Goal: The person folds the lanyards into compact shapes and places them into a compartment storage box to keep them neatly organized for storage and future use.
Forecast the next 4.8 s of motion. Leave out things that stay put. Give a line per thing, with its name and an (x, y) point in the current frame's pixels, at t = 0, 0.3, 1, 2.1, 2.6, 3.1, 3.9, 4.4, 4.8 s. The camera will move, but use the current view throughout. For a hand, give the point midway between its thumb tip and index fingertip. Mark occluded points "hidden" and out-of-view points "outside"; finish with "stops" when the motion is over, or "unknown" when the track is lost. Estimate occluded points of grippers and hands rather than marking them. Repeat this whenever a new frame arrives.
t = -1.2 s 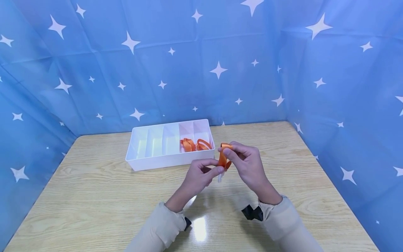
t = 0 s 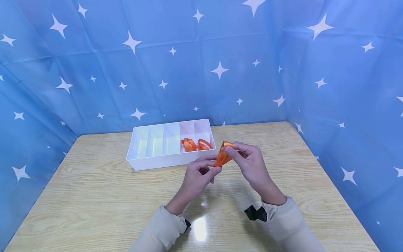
orange lanyard: (224, 154) (222, 154) (222, 153) (219, 150) (216, 153) (214, 156) stops
left hand: (226, 168) (225, 168) (223, 165) (219, 157) (219, 159) (217, 158) (213, 155) (218, 158) (219, 158)
right hand: (228, 149) (228, 150) (231, 148) (228, 146) (220, 157) (216, 169) stops

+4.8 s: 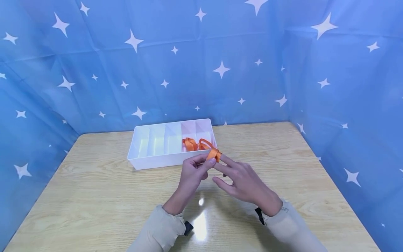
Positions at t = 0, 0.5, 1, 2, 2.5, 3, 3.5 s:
orange lanyard: (214, 155) (216, 157) (217, 159) (180, 136) (177, 136) (174, 139) (176, 141)
left hand: (220, 158) (223, 160) (224, 162) (186, 137) (181, 137) (178, 141) (179, 145)
right hand: (216, 171) (224, 165) (226, 159) (219, 146) (216, 142) stops

